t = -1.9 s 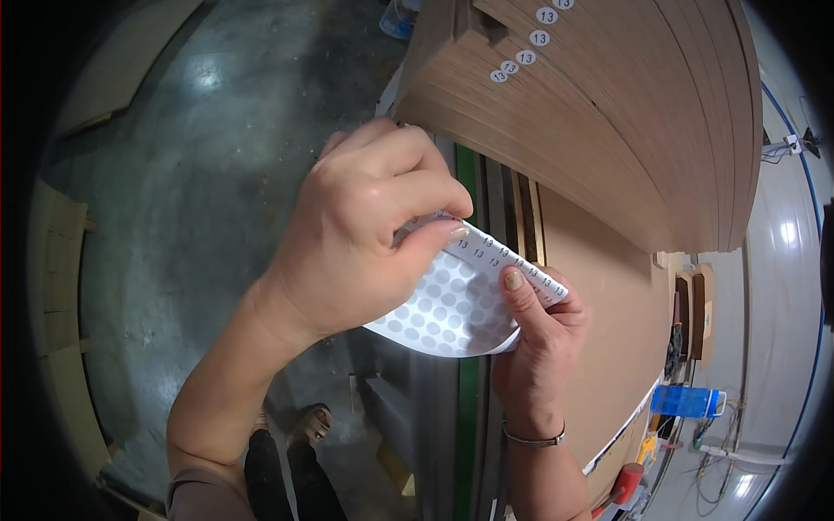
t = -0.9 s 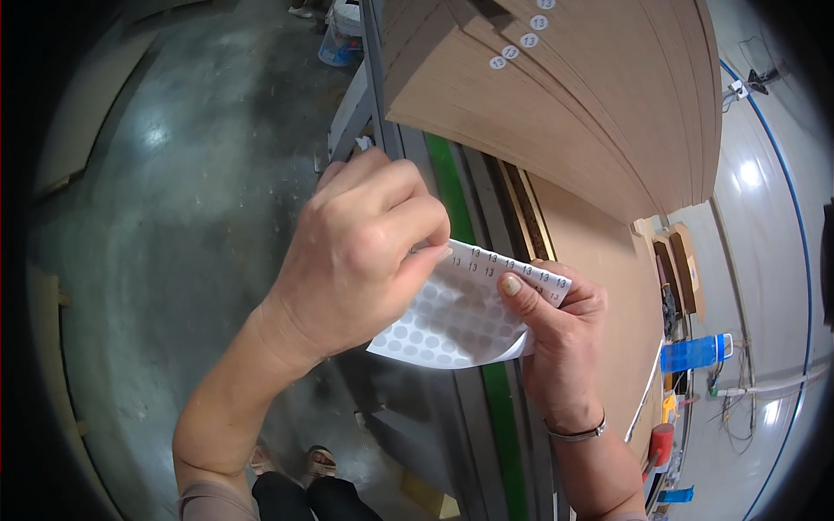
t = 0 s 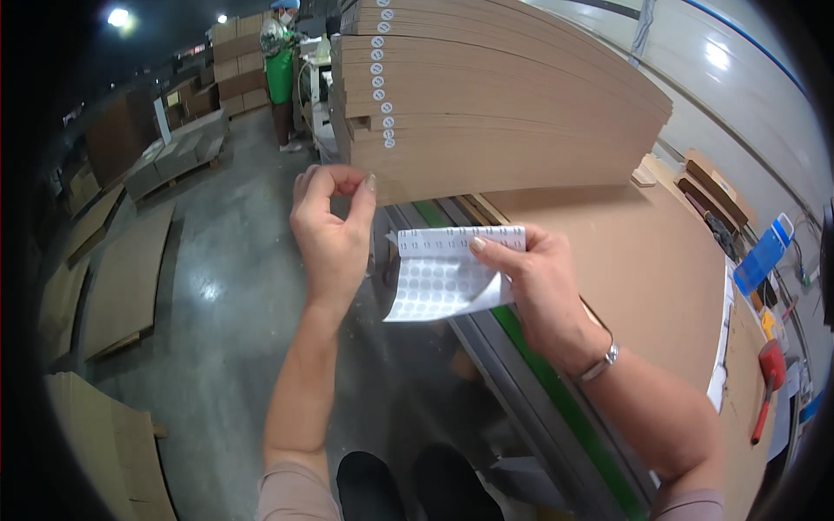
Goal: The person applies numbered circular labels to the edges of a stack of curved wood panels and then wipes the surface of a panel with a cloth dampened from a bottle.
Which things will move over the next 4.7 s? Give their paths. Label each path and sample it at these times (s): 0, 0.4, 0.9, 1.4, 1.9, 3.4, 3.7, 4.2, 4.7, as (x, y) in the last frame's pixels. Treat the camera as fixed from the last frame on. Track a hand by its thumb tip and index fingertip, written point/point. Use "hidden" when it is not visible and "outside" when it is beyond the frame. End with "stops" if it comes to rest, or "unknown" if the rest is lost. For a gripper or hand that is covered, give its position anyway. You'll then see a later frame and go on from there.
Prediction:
white sheet of numbered stickers: (446, 272) (423, 309) (409, 319) (406, 325) (400, 324) stops
round number 13 sticker: (370, 182) (364, 170) hidden hidden hidden hidden hidden hidden (361, 135)
left hand: (367, 182)/(359, 185) (365, 169)/(358, 167) (370, 152)/(364, 150) (364, 146)/(358, 145) (349, 152)/(331, 154) (366, 147)/(360, 143) (357, 145)/(353, 140) (362, 145)/(352, 141) (343, 134)/(324, 134)
right hand: (473, 240)/(470, 243) (431, 283)/(434, 283) (418, 298)/(419, 291) (413, 301)/(416, 294) (410, 298)/(414, 290) (401, 307)/(412, 303) (400, 305)/(410, 297) stops

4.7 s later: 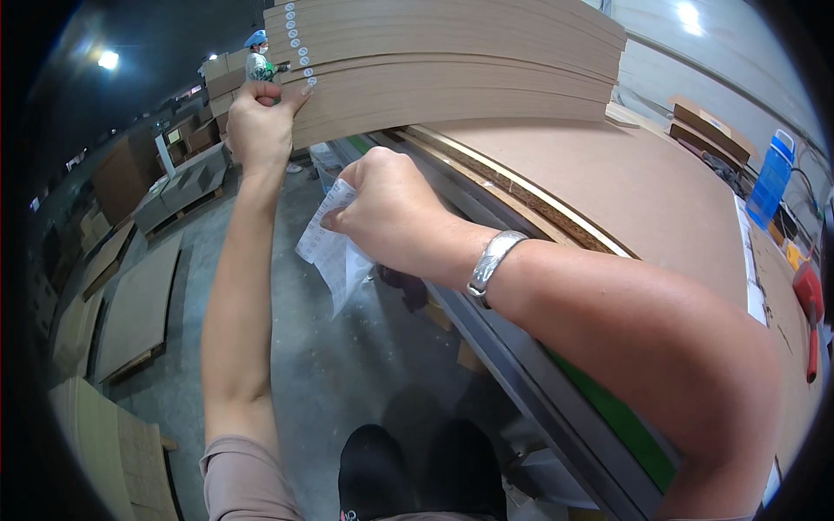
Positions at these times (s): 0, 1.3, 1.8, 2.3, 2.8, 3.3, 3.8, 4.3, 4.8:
round number 13 sticker: hidden hidden (301, 212) (302, 116) (305, 109) (309, 102) stops
round number 13 sticker: hidden hidden hidden hidden hidden hidden (320, 213) (299, 136) (303, 125)
left hand: (291, 92)/(276, 95) (281, 233)/(276, 206) (297, 217)/(289, 212) (299, 121)/(291, 120) (304, 100)/(299, 103) (301, 122)/(295, 127) (319, 216)/(313, 207) (302, 139)/(295, 138) (303, 112)/(297, 113)
right hand: (335, 220)/(347, 212) (331, 208)/(335, 205) (338, 207)/(341, 199) (348, 205)/(357, 194) (340, 212)/(350, 202) (344, 214)/(354, 201) (347, 213)/(355, 202) (350, 206)/(358, 194) (343, 214)/(350, 200)

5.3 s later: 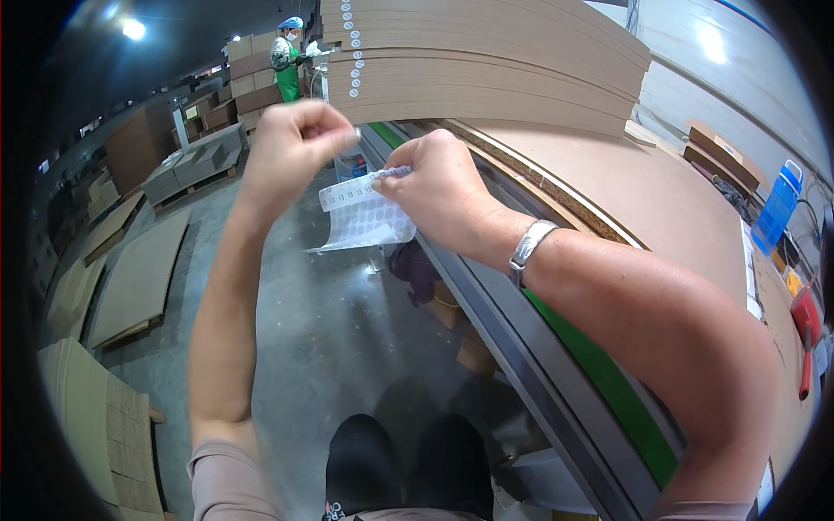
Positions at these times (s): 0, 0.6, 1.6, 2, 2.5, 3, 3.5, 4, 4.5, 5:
round number 13 sticker: hidden (369, 177) hidden hidden (351, 102) stops
round number 13 sticker: hidden hidden hidden hidden hidden hidden (368, 179) (366, 167) (359, 136) (353, 112)
left hand: (351, 139)/(346, 135) (357, 180)/(354, 171) (334, 98)/(335, 99) (332, 95)/(334, 96) (356, 161)/(349, 157) (363, 186)/(358, 175) (359, 188)/(355, 176) (361, 167)/(358, 164) (348, 115)/(341, 115) (347, 129)/(339, 127)
right hand: (380, 187)/(391, 177) (383, 177)/(384, 189) (380, 184)/(384, 189) (381, 180)/(389, 188) (381, 175)/(387, 188) (387, 189)/(380, 203) (390, 176)/(389, 190) (399, 171)/(400, 194) (393, 176)/(398, 191) (388, 174)/(390, 194)

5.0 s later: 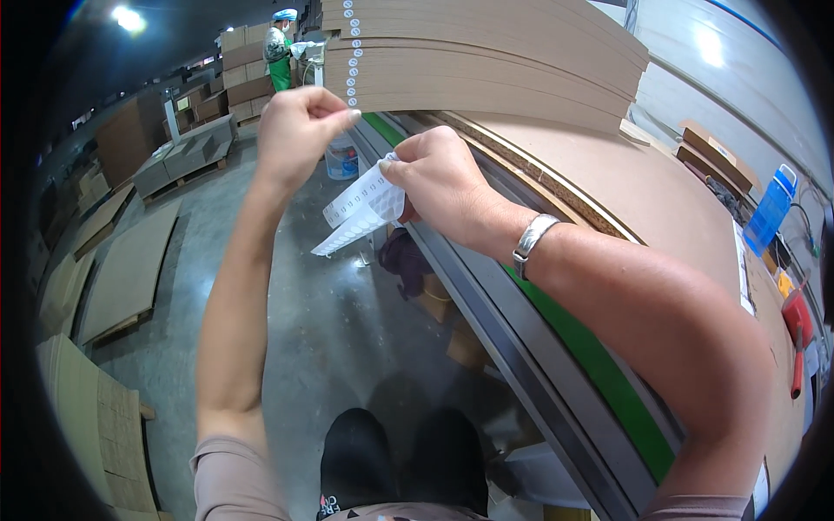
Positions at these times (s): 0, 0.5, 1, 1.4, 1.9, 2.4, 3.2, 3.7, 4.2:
white sheet of numbered stickers: (364, 207) (369, 210) (365, 213) (364, 214) (363, 219) (339, 256) (298, 286) (716, 151) (794, 264)
left hand: (346, 118)/(337, 116) (373, 173)/(367, 166) (347, 117)/(340, 118) (348, 109)/(340, 113) (355, 114)/(327, 121) (445, 75)/(416, 65) outside (200, 189)/(181, 204) (241, 169)/(225, 193)
right hand: (387, 164)/(389, 184) (395, 166)/(391, 194) (392, 162)/(391, 189) (394, 164)/(392, 190) (392, 171)/(390, 194) (371, 214)/(370, 239) (338, 262)/(342, 290) (727, 241)/(711, 235) (743, 256)/(756, 255)

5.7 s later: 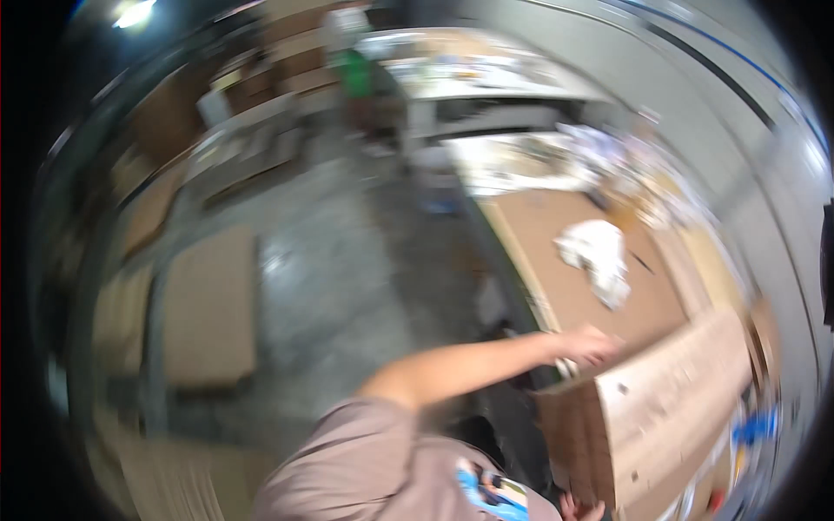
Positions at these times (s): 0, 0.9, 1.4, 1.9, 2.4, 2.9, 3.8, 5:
stack of curved wood panels: (658, 417) (659, 403) (670, 397) (666, 391) (652, 374) (643, 344) (651, 367) (645, 371)
left hand: (616, 347)/(612, 358) (743, 316)/(728, 325) (745, 344)/(732, 356) (724, 326)/(710, 337) (681, 278)/(673, 297) (628, 266)/(629, 273) (627, 255)/(627, 270) (607, 269)/(608, 283)
right hand: (606, 496)/(589, 483) (537, 506)/(544, 492) (548, 506)/(563, 487) outside/(563, 512) outside (698, 477)/(679, 478) (716, 472)/(701, 483) (715, 471)/(702, 476)

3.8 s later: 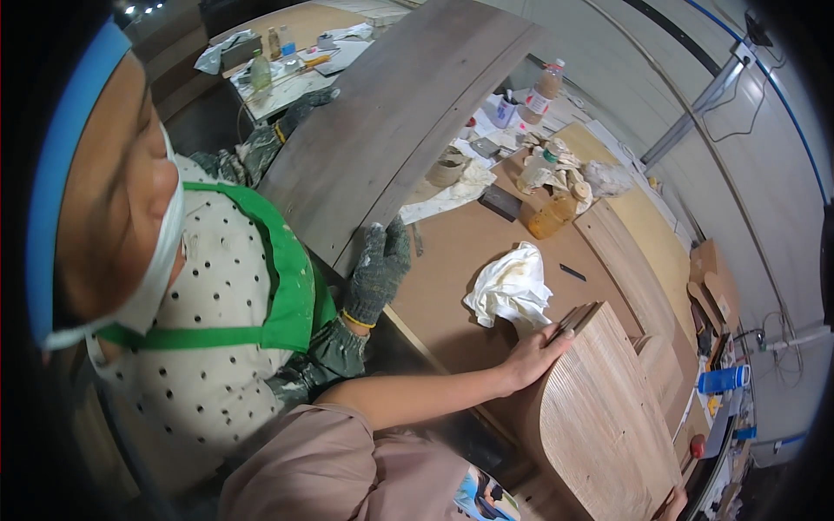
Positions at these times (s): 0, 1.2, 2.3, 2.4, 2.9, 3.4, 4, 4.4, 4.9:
stack of curved wood panels: (606, 423) (599, 428) (598, 429) (596, 428) (592, 426) (597, 423) (597, 432) (597, 428) (589, 427)
left hand: (571, 333)/(568, 331) (542, 341)/(545, 345) (534, 332)/(538, 343) (532, 331)/(536, 342) (529, 331)/(536, 340) (535, 336)/(544, 350) (532, 347)/(540, 362) (522, 351)/(534, 363) (523, 360)/(533, 369)
right hand: (686, 480)/(674, 484) (684, 482)/(673, 478) (682, 482)/(673, 475) (681, 481)/(674, 475) (678, 482)/(673, 477) (681, 482)/(675, 475) (685, 481)/(678, 476) (678, 419)/(678, 415) (656, 402)/(656, 427)

